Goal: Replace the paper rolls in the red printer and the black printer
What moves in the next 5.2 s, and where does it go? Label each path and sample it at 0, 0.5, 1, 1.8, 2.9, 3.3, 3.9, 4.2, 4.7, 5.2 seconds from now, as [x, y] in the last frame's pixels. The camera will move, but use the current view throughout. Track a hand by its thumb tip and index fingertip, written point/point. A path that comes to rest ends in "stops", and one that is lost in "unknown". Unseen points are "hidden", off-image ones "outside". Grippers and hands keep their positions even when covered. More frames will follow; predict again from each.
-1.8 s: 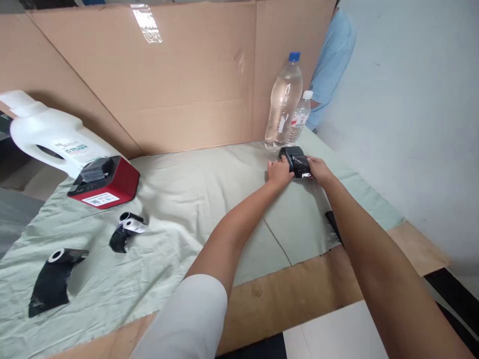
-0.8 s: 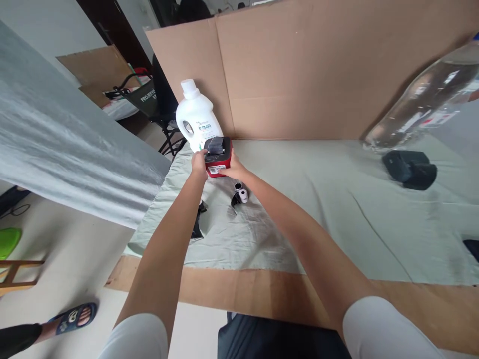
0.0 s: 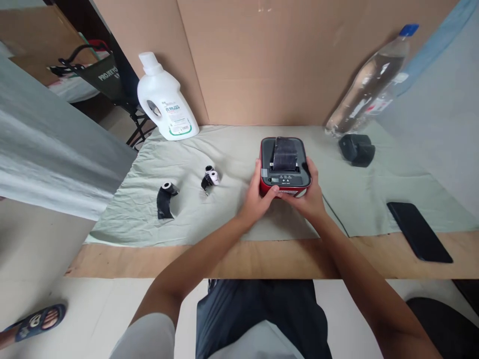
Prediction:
red printer with black lid: [284, 168] [282, 177] [281, 180] [281, 179] [280, 178] [279, 178] [277, 184] [279, 179] stops
paper roll with long black tail: hidden hidden hidden hidden hidden hidden [277, 173] [274, 172] [244, 182] [237, 177]
left hand: [275, 182]/[258, 157] [276, 192]/[261, 170] [281, 200]/[264, 178] [281, 201]/[265, 188] [283, 206]/[284, 181] [281, 205]/[284, 180] [275, 206]/[284, 187] [251, 191]/[255, 175] [246, 185]/[242, 168] [236, 180]/[233, 172]
right hand: [276, 194]/[306, 156] [277, 202]/[301, 168] [278, 203]/[298, 176] [277, 203]/[294, 179] [310, 183]/[300, 163] [297, 163]/[290, 164] [276, 179]/[279, 177] [275, 177]/[271, 170] [249, 173]/[246, 175] [244, 164]/[241, 172]

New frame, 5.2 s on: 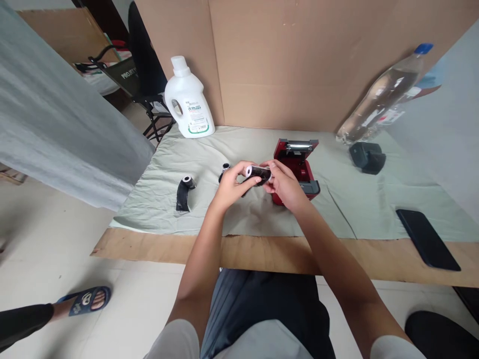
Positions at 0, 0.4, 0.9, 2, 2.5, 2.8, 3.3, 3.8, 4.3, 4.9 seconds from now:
paper roll with black tail: [185, 189] [185, 189] [185, 189] [271, 208] [301, 178] [293, 174] [298, 181] hidden hidden hidden
paper roll with long black tail: [258, 174] [210, 152] [209, 156] stops
left hand: [258, 177]/[254, 170] [218, 153]/[209, 151] [217, 153]/[204, 149] [276, 215]/[269, 197] [314, 207]/[293, 184] [308, 192]/[299, 182] [313, 194]/[306, 193] [310, 192]/[308, 188] [276, 175]/[272, 171] [284, 176]/[276, 172]
right hand: [267, 162]/[262, 170] [235, 204]/[232, 202] [237, 203]/[234, 202] [273, 194]/[270, 179] [296, 175]/[290, 171] [289, 173]/[287, 174] [317, 140]/[312, 146] [313, 172]/[310, 162] stops

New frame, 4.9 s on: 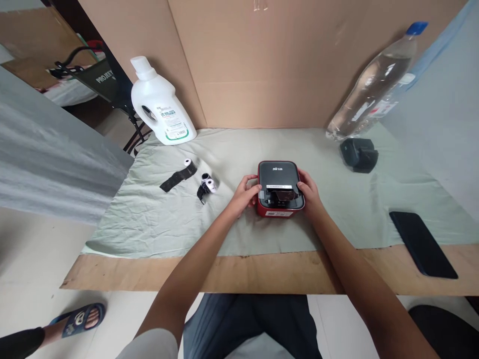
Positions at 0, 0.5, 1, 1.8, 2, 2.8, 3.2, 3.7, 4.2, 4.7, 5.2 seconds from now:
red printer with black lid: [280, 188] [280, 188] [280, 188] [241, 142] [192, 138] [186, 148] stops
small black printer: [359, 155] [359, 155] [359, 155] [359, 155] [359, 155] [359, 155] [358, 154] [321, 166] [275, 181] [273, 187] [270, 189]
paper roll with long black tail: [187, 168] [187, 161] [181, 184] stops
left hand: [265, 185]/[259, 179] [196, 165]/[191, 156] [183, 184]/[183, 176] [222, 135]/[227, 129] [179, 131]/[184, 125] [146, 134]/[145, 127] [254, 245]/[266, 229] [251, 252]/[266, 237] [252, 252]/[266, 238] [252, 255]/[266, 239] [253, 258]/[266, 239]
right hand: [296, 181]/[293, 168] [298, 180]/[293, 168] [297, 180]/[293, 169] [241, 170]/[254, 133] [196, 154]/[201, 120] [230, 157]/[231, 143] [354, 155]/[388, 151] [314, 174]/[339, 156] [264, 190]/[288, 176] [259, 199]/[286, 170] [259, 202]/[279, 173]

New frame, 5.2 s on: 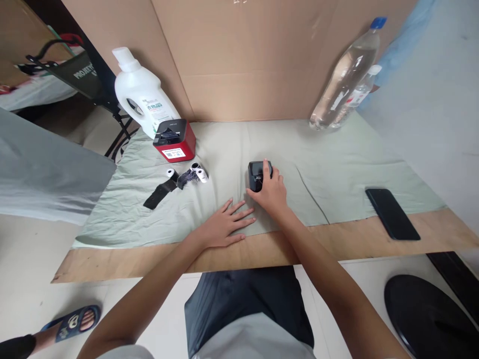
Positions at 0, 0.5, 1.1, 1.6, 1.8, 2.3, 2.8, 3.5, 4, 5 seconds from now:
left hand: [245, 239]/[257, 221] [249, 176]/[248, 175] [252, 177]/[248, 178] [251, 177]/[249, 179] [251, 177]/[248, 179] [252, 177]/[249, 179] [252, 176]/[249, 179] [250, 178]/[249, 177] [246, 177]/[252, 169] [259, 170]/[261, 169]
right hand: [250, 188]/[267, 160] [273, 164]/[270, 155] stops

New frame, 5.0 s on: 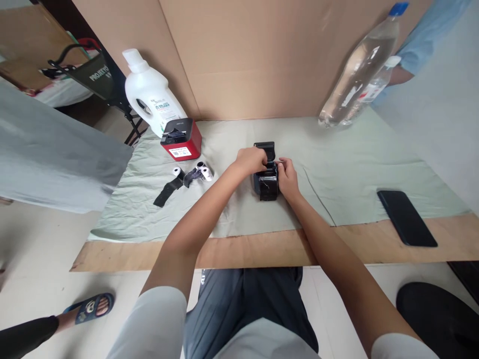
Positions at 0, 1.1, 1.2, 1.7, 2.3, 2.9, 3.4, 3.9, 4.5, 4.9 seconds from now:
paper roll with long black tail: [177, 177] [177, 177] [177, 177] [177, 177] [175, 178] [185, 159] [256, 174] [267, 162] [264, 166] [262, 169]
paper roll with black tail: [267, 174] [187, 206] [177, 202] [176, 203] [183, 204] stops
left hand: [263, 170]/[265, 169] [193, 202]/[187, 196] [182, 199]/[179, 196] [183, 202]/[180, 192] [165, 190]/[159, 180] [184, 166]/[183, 152] [261, 178]/[251, 164] [269, 201]/[263, 182] [268, 203]/[267, 186] [267, 202]/[267, 187]
right hand: [279, 164]/[278, 162] [278, 163]/[279, 160] [278, 163]/[278, 160] [278, 163]/[278, 161] [277, 163]/[277, 162] [275, 164]/[275, 159] [261, 174]/[254, 169] [274, 165]/[272, 159] [273, 166]/[262, 166] [266, 162]/[264, 157]

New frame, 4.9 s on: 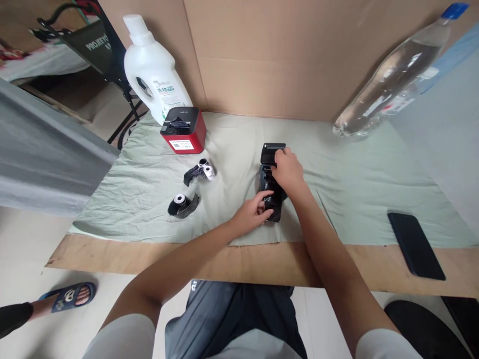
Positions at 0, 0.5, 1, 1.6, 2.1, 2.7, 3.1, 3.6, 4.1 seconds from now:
left hand: [273, 212]/[273, 194] [273, 213]/[276, 197] [274, 214]/[280, 201] [277, 223]/[286, 213] [276, 222]/[286, 214] [276, 224]/[286, 216] [277, 224]/[287, 217] [278, 224]/[289, 216] [260, 182]/[259, 174]
right hand: [275, 166]/[273, 160] [275, 174]/[269, 171] [277, 170]/[277, 166] [284, 165]/[279, 161] [284, 160]/[285, 143] [281, 170]/[277, 159] [276, 173]/[267, 163] [274, 175]/[266, 165] [281, 175]/[279, 170]

